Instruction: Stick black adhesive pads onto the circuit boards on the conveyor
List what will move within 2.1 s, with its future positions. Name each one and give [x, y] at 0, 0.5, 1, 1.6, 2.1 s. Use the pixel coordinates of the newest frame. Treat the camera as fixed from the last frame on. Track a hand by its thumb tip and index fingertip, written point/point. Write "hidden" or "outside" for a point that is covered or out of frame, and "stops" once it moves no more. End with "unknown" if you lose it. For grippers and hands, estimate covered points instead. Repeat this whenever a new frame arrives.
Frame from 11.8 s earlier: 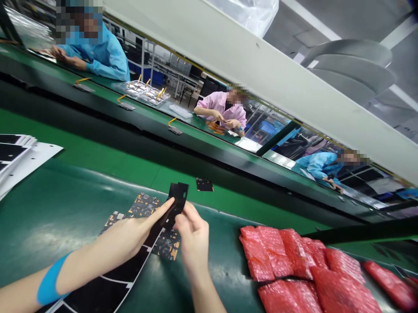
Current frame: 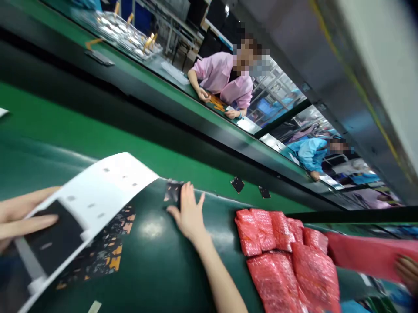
white backing sheet with black pads: hidden [142, 224] [122, 264] [154, 177] [87, 281]
black adhesive pad: hidden [133, 230] [130, 275] [142, 183] [38, 191]
circuit board with black pad: [175, 193] [191, 210] stops
right hand: [168, 207]/[181, 187] [134, 264]/[132, 237] [138, 298]/[123, 290] [175, 214]/[160, 193] [143, 246]/[138, 229]

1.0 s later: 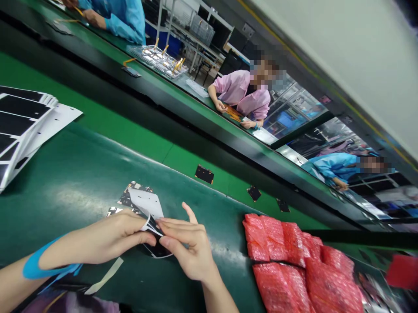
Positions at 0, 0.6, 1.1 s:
white backing sheet with black pads: [149, 217] [175, 161] [122, 229]
black adhesive pad: [153, 226] [167, 165] [103, 161]
left hand: [151, 234]/[150, 249] [127, 194]/[149, 171] [82, 225]/[100, 184]
right hand: [159, 240]/[150, 230] [190, 183]/[180, 169] [158, 224]/[156, 210]

